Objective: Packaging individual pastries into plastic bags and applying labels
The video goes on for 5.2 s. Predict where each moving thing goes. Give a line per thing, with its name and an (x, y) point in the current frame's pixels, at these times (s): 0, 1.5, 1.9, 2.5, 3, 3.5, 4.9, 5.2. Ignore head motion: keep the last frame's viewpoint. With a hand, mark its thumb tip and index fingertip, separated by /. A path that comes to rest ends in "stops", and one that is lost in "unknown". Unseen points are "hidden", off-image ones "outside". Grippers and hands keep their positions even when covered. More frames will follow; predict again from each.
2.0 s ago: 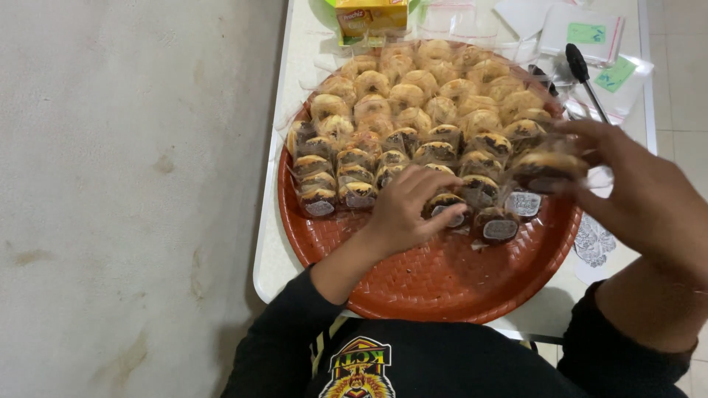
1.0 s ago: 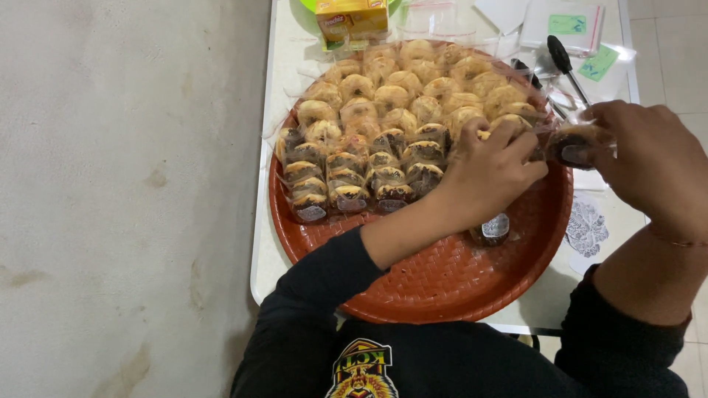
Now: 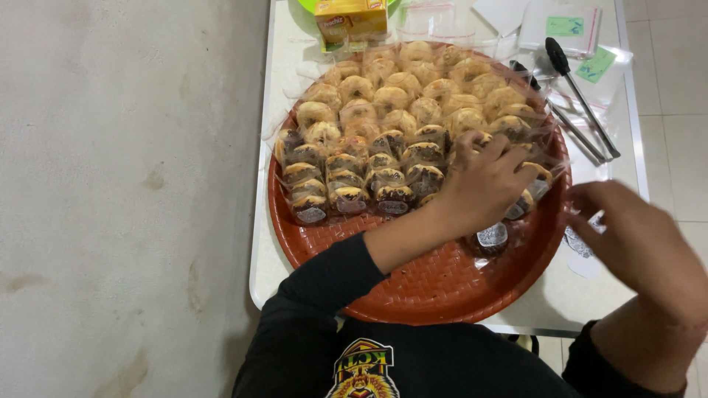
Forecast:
bagged chocolate doughnut: (488, 237) (502, 212) (501, 208) (499, 212) (491, 214) (491, 214) (491, 214) hidden
bagged chocolate doughnut: (466, 164) (466, 164) (466, 164) (466, 164) (466, 164) (466, 164) (438, 195) (419, 190)
bagged chocolate doughnut: (518, 203) (512, 185) stops
left hand: (503, 178)/(526, 177) (425, 248)/(429, 253) (440, 241)/(435, 234) (432, 249)/(421, 248) (441, 245)/(442, 237) (440, 196)/(440, 191) (434, 218)/(434, 161) (418, 207)/(405, 148)
right hand: (560, 221)/(564, 203) (509, 228)/(532, 220) (512, 220)/(526, 227) (509, 229)/(522, 218) (530, 186)/(527, 174) (488, 156)/(489, 151) (465, 206)/(470, 184) (486, 190)/(490, 193)

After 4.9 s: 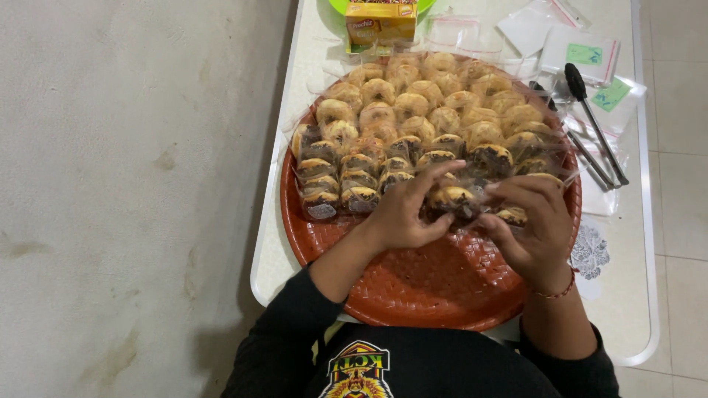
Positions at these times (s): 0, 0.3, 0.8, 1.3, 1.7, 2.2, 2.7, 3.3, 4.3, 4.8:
bagged chocolate doughnut: (454, 201) (435, 194) (431, 197) (437, 199) stops
left hand: (449, 223)/(457, 166) (436, 210)/(431, 150) (430, 205)/(417, 148) (435, 209)/(424, 152) (437, 211)/(430, 155) (436, 213)/(430, 160) (442, 215)/(438, 161) (439, 214)/(435, 161) (435, 214)/(432, 161) (432, 209)/(425, 158)
right hand: (484, 213)/(490, 192) (502, 200)/(504, 204) (483, 205)/(489, 214) (479, 207)/(489, 219) stops

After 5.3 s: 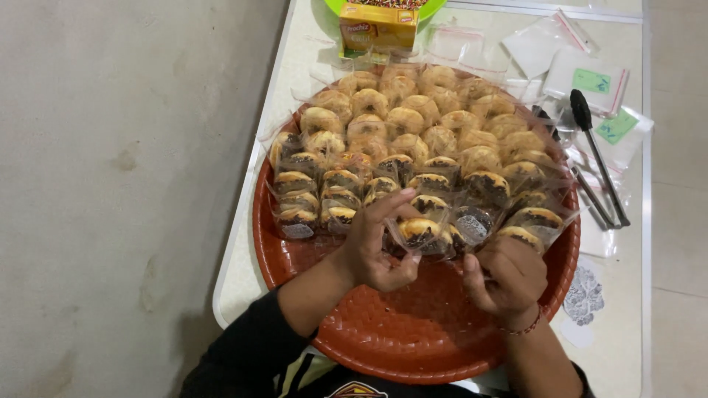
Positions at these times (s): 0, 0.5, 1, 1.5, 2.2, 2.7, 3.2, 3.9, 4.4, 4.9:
bagged chocolate doughnut: (421, 235) (419, 237) (412, 235) stops
left hand: (421, 252)/(414, 193) (419, 253)/(413, 202) (414, 253)/(402, 200) (412, 251)/(400, 201) (412, 251)/(407, 199) (411, 254)/(402, 201) (407, 252)/(396, 197) (406, 247)/(391, 188) stops

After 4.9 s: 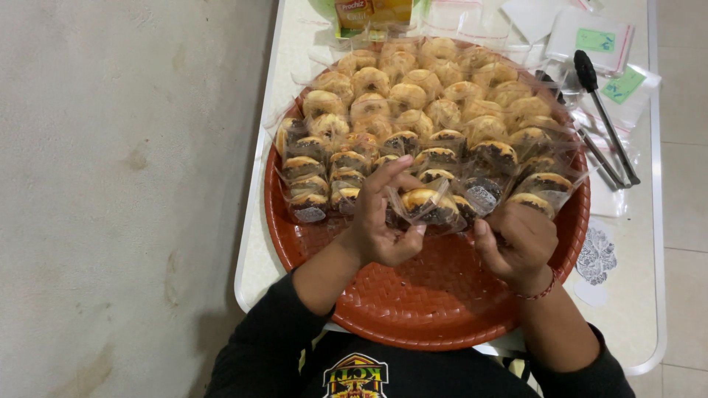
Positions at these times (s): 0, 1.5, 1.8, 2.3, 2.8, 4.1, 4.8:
bagged chocolate doughnut: (426, 207) (451, 187) (453, 183) (461, 189) (452, 183) (419, 251) (421, 234)
left hand: (423, 223)/(408, 160) (448, 211)/(445, 167) (450, 203)/(444, 164) (460, 208)/(464, 170) (451, 203)/(451, 163) (410, 266)/(417, 240) (421, 248)/(422, 226)
right hand: (479, 226)/(485, 236) (464, 205)/(477, 179) (466, 201)/(481, 173) (499, 206)/(484, 169) (495, 201)/(471, 170) (441, 240)/(473, 220) (522, 235)/(530, 227)

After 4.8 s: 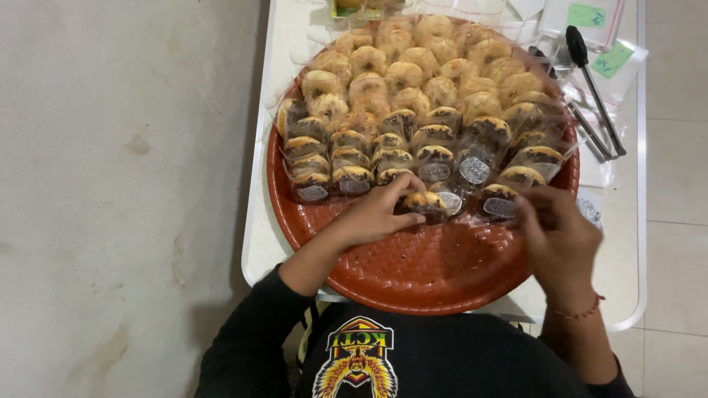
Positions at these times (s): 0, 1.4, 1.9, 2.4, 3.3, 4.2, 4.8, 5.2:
bagged chocolate doughnut: (424, 206) (421, 134) (423, 130) (421, 143) (425, 140) stops
round printed label sticker: hidden (596, 203) (555, 123) (496, 120) (458, 141) (448, 146) (439, 141) (439, 141)
left hand: (424, 219)/(424, 198) (424, 147)/(422, 111) (420, 133)/(403, 86) (418, 136)/(404, 84) (426, 138)/(410, 89) (436, 149)/(415, 88) (429, 141)/(407, 86) (431, 140)/(407, 83)
right hand: (519, 203)/(526, 195) (611, 198)/(619, 195) (584, 109)/(591, 103) (509, 118)/(513, 101) (470, 137)/(479, 128) (459, 147)/(463, 138) (521, 110)/(472, 131) (522, 117)/(465, 138)

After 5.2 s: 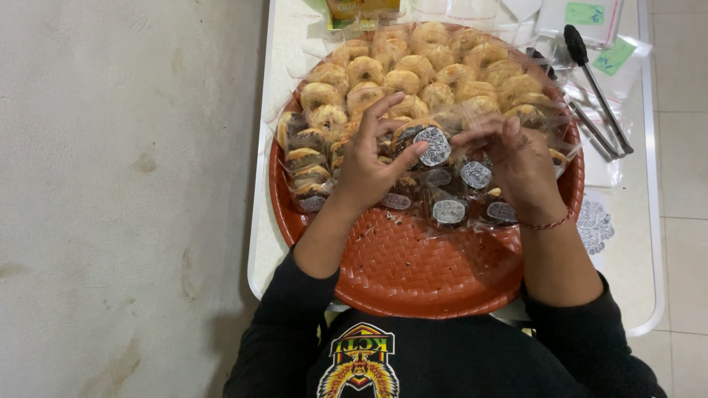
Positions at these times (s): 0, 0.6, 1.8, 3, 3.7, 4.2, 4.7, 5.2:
bagged chocolate doughnut: (447, 210) (447, 210) (447, 210) (445, 210) (446, 188) stops
bagged chocolate doughnut: (421, 144) (421, 144) (423, 146) (517, 234) (512, 212) (520, 212) (508, 210) (504, 213)
round printed label sticker: (431, 147) (428, 150) (427, 153) hidden (510, 222) (507, 221) stops
left hand: (423, 146)/(397, 91) (425, 148)/(397, 93) (425, 148)/(399, 96) (416, 233)/(449, 209) (420, 207)/(448, 198) (423, 216)/(439, 210) (433, 229)/(445, 199) (443, 228)/(445, 210)
right hand: (514, 120)/(459, 142) (502, 125)/(452, 148) (495, 132)/(463, 145) (529, 256)/(535, 218) (518, 232)/(543, 198) (524, 230)/(543, 201) (507, 226)/(526, 204) (507, 237)/(529, 207)

